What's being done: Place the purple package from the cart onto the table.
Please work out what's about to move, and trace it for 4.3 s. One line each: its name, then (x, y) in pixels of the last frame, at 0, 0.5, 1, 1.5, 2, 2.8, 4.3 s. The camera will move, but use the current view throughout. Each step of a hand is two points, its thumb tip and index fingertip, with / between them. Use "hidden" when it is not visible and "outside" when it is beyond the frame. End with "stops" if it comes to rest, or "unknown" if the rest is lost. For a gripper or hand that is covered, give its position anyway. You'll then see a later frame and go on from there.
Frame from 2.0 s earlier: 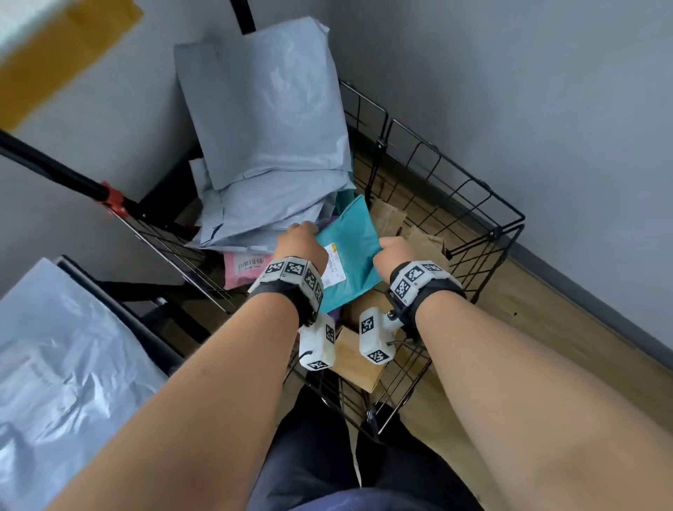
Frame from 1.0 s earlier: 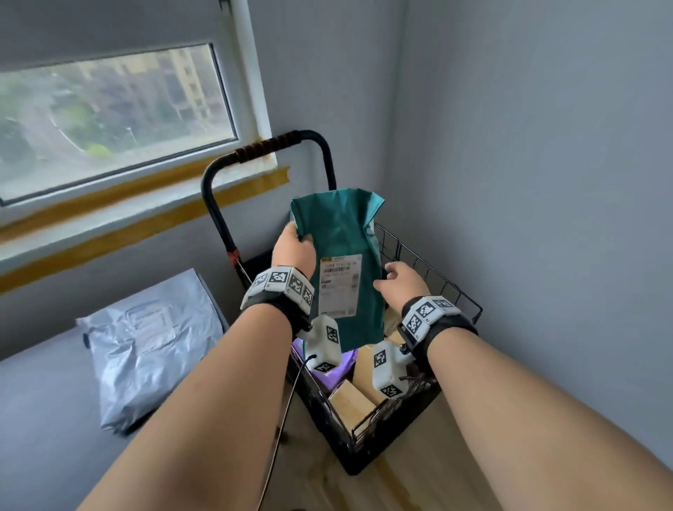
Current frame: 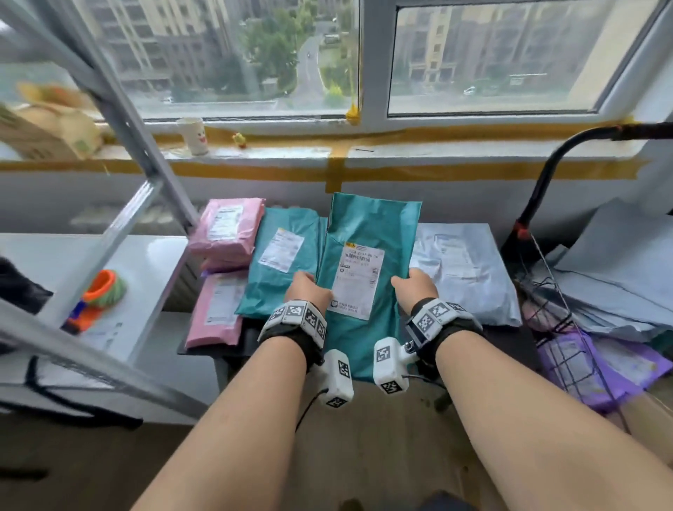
teal mailer package: (365, 279) (309, 252) (291, 250) (293, 252) (295, 248) (295, 252) (308, 259)
left hand: (325, 293)/(311, 279) (268, 259)/(266, 251) (242, 264)/(236, 267) (250, 266)/(252, 267) (263, 255)/(270, 245) (270, 265)/(277, 247) (551, 342)/(572, 325)
right hand: (394, 280)/(393, 282) (335, 255)/(335, 254) (313, 245)/(315, 248) (308, 256)/(316, 252) (318, 251)/(326, 244) (308, 252)/(312, 231) (624, 372)/(631, 372)

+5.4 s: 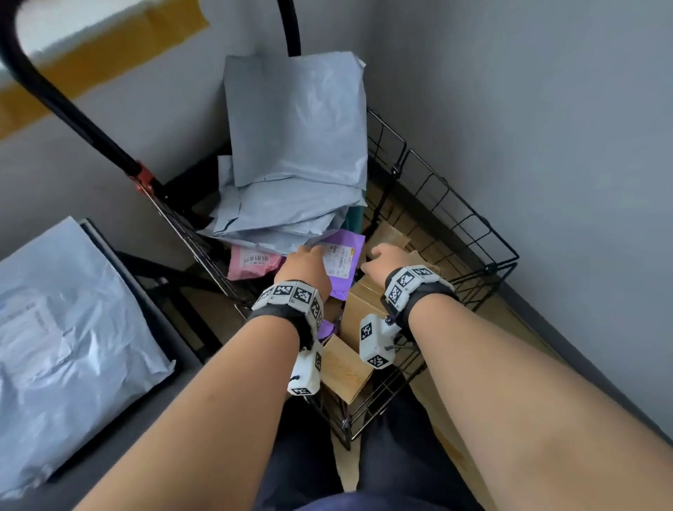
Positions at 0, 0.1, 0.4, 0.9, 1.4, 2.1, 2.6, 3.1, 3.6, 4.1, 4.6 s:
flat purple mailer package: (340, 261) (340, 261) (340, 261) (322, 268) (341, 269) (204, 301) outside outside outside outside outside
left hand: (313, 273)/(321, 245) (310, 270)/(315, 246) (317, 277)/(312, 259) (316, 292)/(309, 275) (302, 274)/(293, 245) (138, 370)/(141, 350) outside outside outside outside outside
right hand: (370, 263)/(374, 255) (362, 255)/(363, 255) (359, 241)/(357, 237) (352, 245)/(353, 250) (340, 226)/(333, 229) (245, 244)/(242, 211) outside outside outside outside outside

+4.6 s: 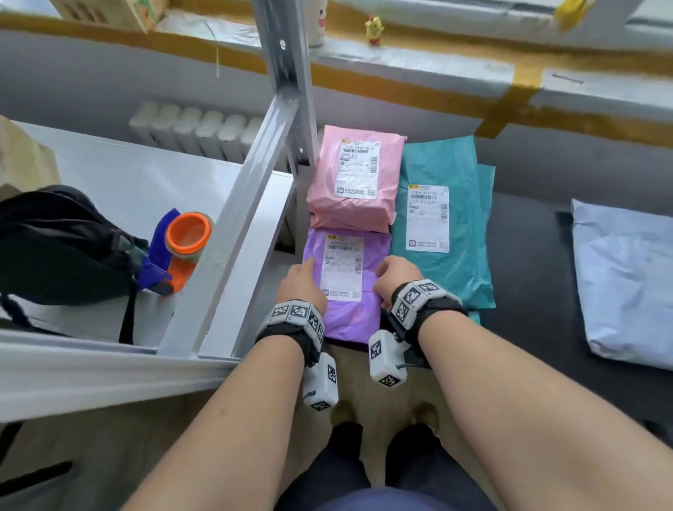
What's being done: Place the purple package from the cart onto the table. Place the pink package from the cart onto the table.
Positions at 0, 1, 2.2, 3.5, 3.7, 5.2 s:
flat purple mailer package: (344, 280) (343, 287) (333, 293) stops
left hand: (313, 287)/(310, 258) (370, 292)/(378, 257) (434, 282)/(444, 260) outside outside outside
right hand: (382, 283)/(373, 279) (420, 275)/(443, 241) (507, 302)/(518, 284) outside outside outside

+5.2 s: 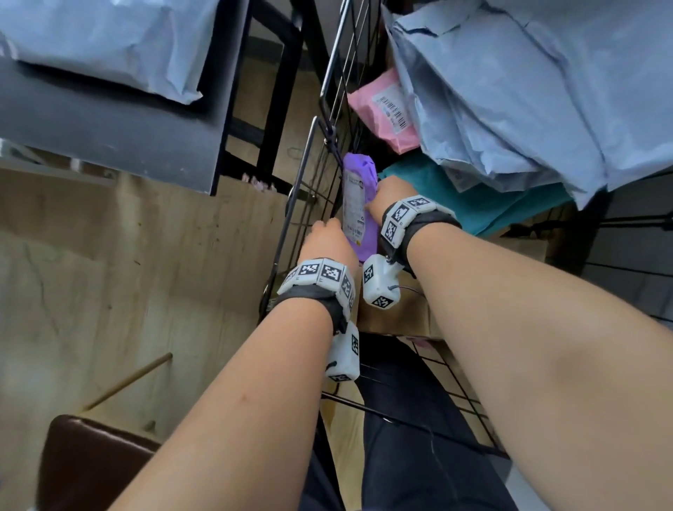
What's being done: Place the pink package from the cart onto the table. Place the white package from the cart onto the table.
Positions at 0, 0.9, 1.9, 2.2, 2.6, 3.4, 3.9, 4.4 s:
padded purple mailer package: (359, 205) (436, 133) outside outside outside outside outside outside
left hand: (341, 244)/(336, 224) (362, 134)/(390, 128) outside outside outside outside outside outside
right hand: (373, 201)/(376, 205) (501, 132)/(450, 125) outside outside outside outside outside outside

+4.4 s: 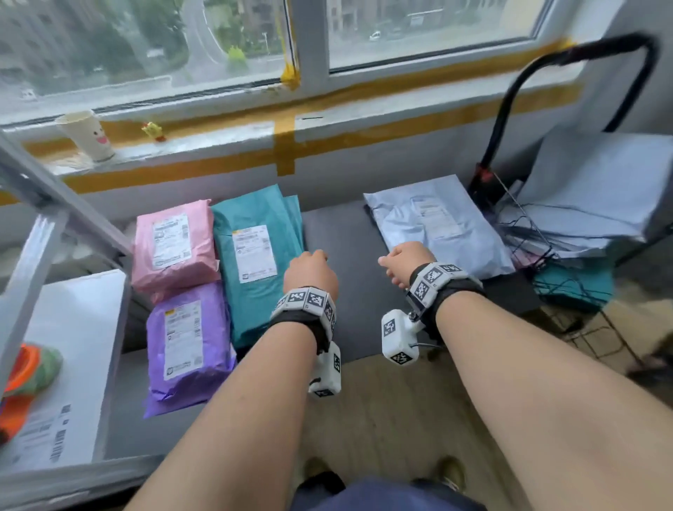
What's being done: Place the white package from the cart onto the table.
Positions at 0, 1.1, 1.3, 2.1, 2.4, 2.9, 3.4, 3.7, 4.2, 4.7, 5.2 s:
small pink mailer package: (509, 256) (509, 256) (509, 256) (509, 256) (509, 256) (510, 262) (554, 268) (587, 268) (608, 217) (550, 287) (419, 288)
left hand: (326, 267)/(328, 255) (619, 243)/(612, 240) (616, 243)/(607, 241) (575, 280)/(563, 279) (564, 291)/(548, 286) (557, 290)/(544, 286) (588, 272)/(572, 267) (612, 264)/(595, 259) (627, 252)/(605, 242) (589, 295)/(568, 264) (456, 311)/(446, 318)
right hand: (383, 261)/(390, 268) (652, 260)/(652, 272) (643, 257)/(645, 268) (573, 272)/(578, 277) (536, 260)/(536, 274) (541, 265)/(533, 269) (587, 246)/(576, 250) (628, 238)/(615, 241) outside (637, 261)/(628, 274) (490, 249)/(482, 247)

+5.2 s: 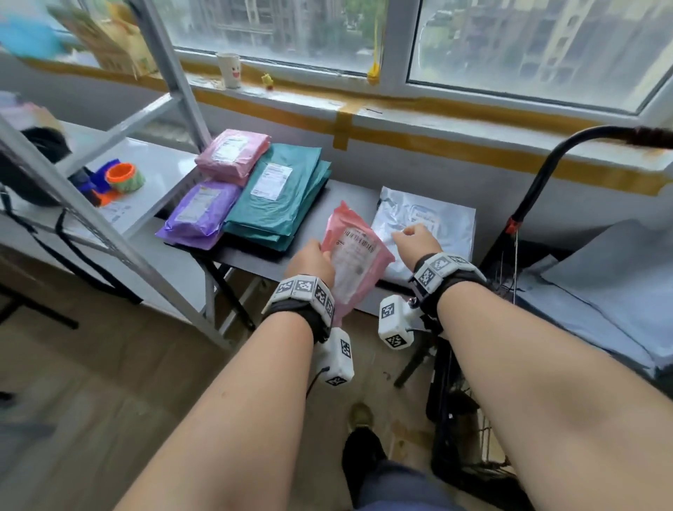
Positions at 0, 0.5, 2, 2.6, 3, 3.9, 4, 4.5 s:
small pink mailer package: (352, 256) (295, 203) (241, 229) (243, 228) (219, 214) (219, 214) hidden hidden
left hand: (326, 249)/(321, 253) (266, 183)/(263, 192) (212, 212)/(208, 196) (211, 196)/(209, 171) (228, 174)/(229, 163) (427, 284)/(440, 275) (462, 311)/(476, 304) (568, 344)/(580, 337)
right hand: (394, 234)/(396, 235) (306, 185)/(309, 204) (222, 207)/(224, 213) (229, 184)/(235, 193) (260, 183)/(258, 186) (479, 332)/(483, 335) (520, 368)/(524, 371) (635, 410)/(639, 415)

